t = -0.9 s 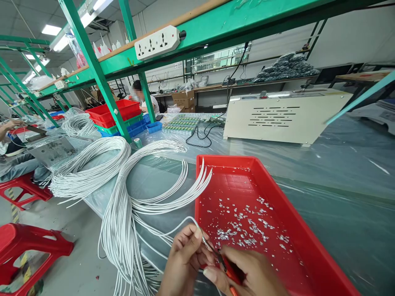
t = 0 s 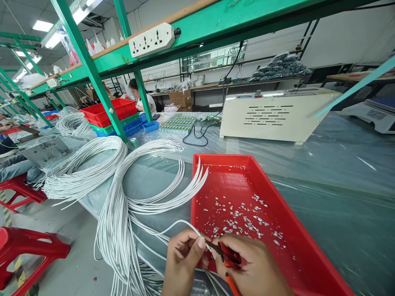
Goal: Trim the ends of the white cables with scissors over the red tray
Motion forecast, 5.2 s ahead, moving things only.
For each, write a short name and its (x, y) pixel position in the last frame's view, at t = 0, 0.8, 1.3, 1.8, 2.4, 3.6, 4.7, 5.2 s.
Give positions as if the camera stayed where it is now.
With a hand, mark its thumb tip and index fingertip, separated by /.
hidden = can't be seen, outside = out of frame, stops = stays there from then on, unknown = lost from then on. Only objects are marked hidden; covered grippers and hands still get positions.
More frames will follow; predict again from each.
red-handled scissors: (226, 257) (221, 243) (229, 235) (231, 233) (236, 216) (234, 247) (244, 230) (245, 254)
single white cable: (194, 229) (194, 236) (201, 238) (211, 242) (204, 238) (212, 243) stops
left hand: (206, 238)/(210, 246) (205, 246)/(217, 261) (200, 234)/(211, 227) (211, 242)/(219, 257) (212, 241)/(208, 241) (214, 245)/(222, 253) (209, 245)/(217, 248) (205, 244)/(210, 251)
right hand: (220, 255)/(225, 267) (211, 258)/(214, 262) (215, 243)/(228, 258) (214, 240)/(221, 245) (239, 220)/(240, 226) (216, 241)/(217, 247) (230, 219)/(233, 230) (221, 244)/(219, 250)

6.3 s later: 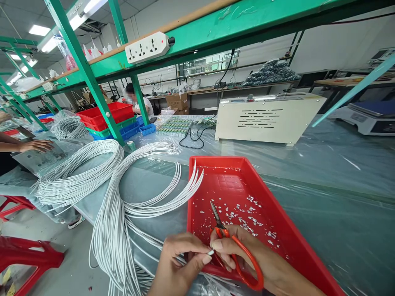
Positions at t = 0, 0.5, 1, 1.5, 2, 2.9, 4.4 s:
red-handled scissors: (225, 234) (220, 230) (222, 228) (229, 236) (223, 242) (222, 243) (230, 240)
single white cable: (209, 253) (209, 251) (205, 245) (202, 242) (202, 244) (202, 245) (207, 247)
left hand: (212, 255)/(218, 257) (214, 258)/(216, 244) (211, 250)/(216, 240) (210, 247)/(205, 236) (212, 250)/(204, 238) (211, 250)/(205, 239) (208, 247)/(212, 247)
right hand: (212, 244)/(219, 253) (210, 242)/(211, 243) (208, 227)/(218, 248) (214, 230)/(225, 240) (224, 238)/(230, 246) (222, 237)/(229, 248) (210, 241)/(213, 248)

